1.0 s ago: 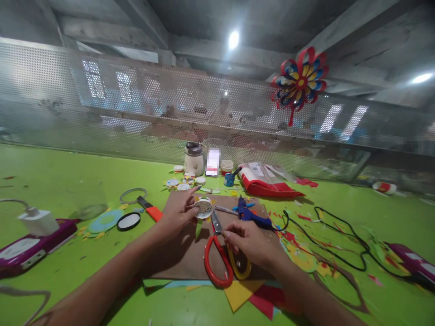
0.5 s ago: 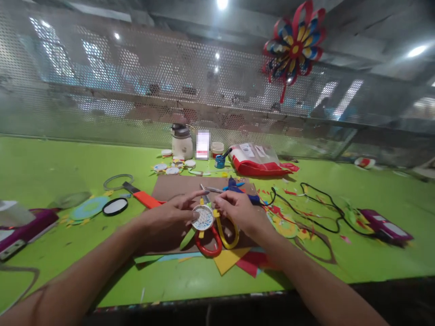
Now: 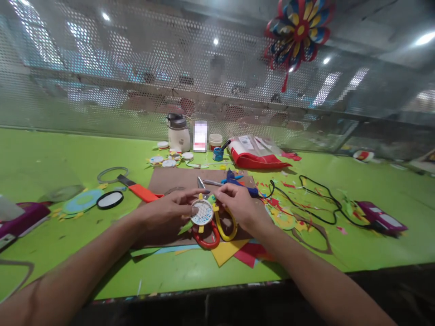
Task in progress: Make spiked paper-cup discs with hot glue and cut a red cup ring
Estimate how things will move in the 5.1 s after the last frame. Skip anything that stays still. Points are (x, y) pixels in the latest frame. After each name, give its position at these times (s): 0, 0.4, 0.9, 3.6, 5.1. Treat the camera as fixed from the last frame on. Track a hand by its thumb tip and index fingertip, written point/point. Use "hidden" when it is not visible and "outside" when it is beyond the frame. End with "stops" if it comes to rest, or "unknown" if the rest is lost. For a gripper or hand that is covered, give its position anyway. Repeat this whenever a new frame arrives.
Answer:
white paper-cup disc with yellow spikes: (202, 213) (203, 213) (201, 214) hidden (156, 162)
left hand: (203, 210)/(212, 191) (206, 215)/(216, 205) (206, 213)/(216, 201) (162, 152)/(157, 150) (157, 152)/(155, 152)
right hand: (213, 193)/(217, 199) (212, 193)/(216, 199) (215, 188)/(217, 190) (214, 205)/(209, 210) (211, 207)/(207, 213)

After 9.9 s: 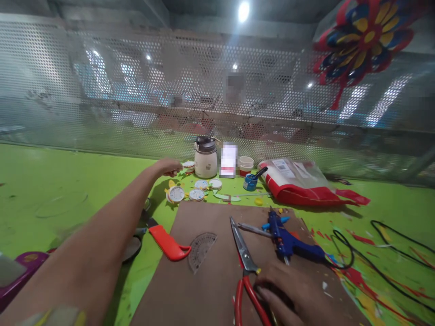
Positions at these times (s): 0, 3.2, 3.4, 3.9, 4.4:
left hand: (183, 166)/(181, 166) (181, 151)/(177, 147) (202, 170)/(199, 166) (207, 182)/(204, 177) (203, 189)/(199, 184)
right hand: (267, 292)/(256, 295) (269, 279)/(258, 283) (268, 284)/(258, 291) (271, 279)/(265, 285) (268, 295)/(262, 300)

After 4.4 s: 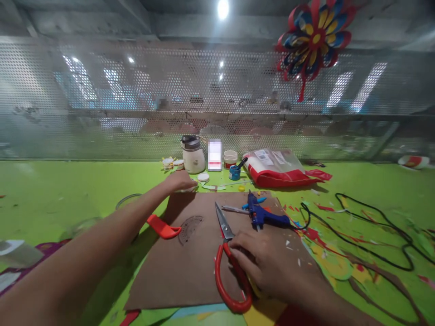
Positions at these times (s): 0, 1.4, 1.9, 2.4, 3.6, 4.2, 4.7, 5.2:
white spiked paper-cup disc: (186, 188) hidden (161, 159) stops
white paper-cup bottom with red band: (203, 177) (203, 177) (203, 177) (203, 177) (196, 165) (229, 186) (246, 207) (247, 213)
pale green paper strip: (211, 187) (211, 187) (211, 187) (211, 187) (232, 190) (231, 191) (252, 190) (254, 194)

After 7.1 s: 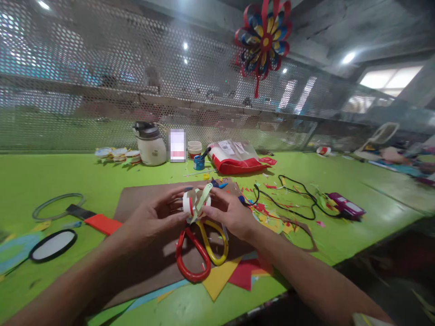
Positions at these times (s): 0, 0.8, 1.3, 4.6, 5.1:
white paper-cup bottom with red band: (194, 203) (198, 205) (185, 204) (102, 170) (102, 170)
pale green paper strip: (203, 198) (194, 193) (173, 194) (196, 192) (196, 192)
left hand: (194, 218)/(199, 189) (199, 218)/(203, 190) (192, 203)/(192, 194) (176, 214)/(189, 203) (176, 214)/(187, 208)
right hand: (201, 209)/(195, 191) (195, 220)/(197, 190) (191, 225)/(195, 193) (213, 184)/(220, 193) (238, 129)/(241, 127)

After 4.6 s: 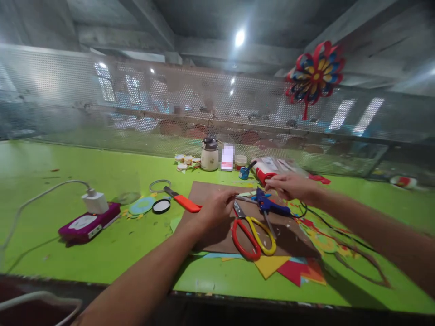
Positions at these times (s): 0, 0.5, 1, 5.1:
red and clear bag of paper cups: (279, 171) (279, 171) (278, 168) (277, 201)
left hand: (235, 199)/(244, 195) (234, 200)/(240, 199) (238, 210)/(242, 215) (244, 175)/(248, 178)
right hand: (266, 181)/(270, 192) (288, 142)/(292, 140) (280, 153)/(282, 151) unknown

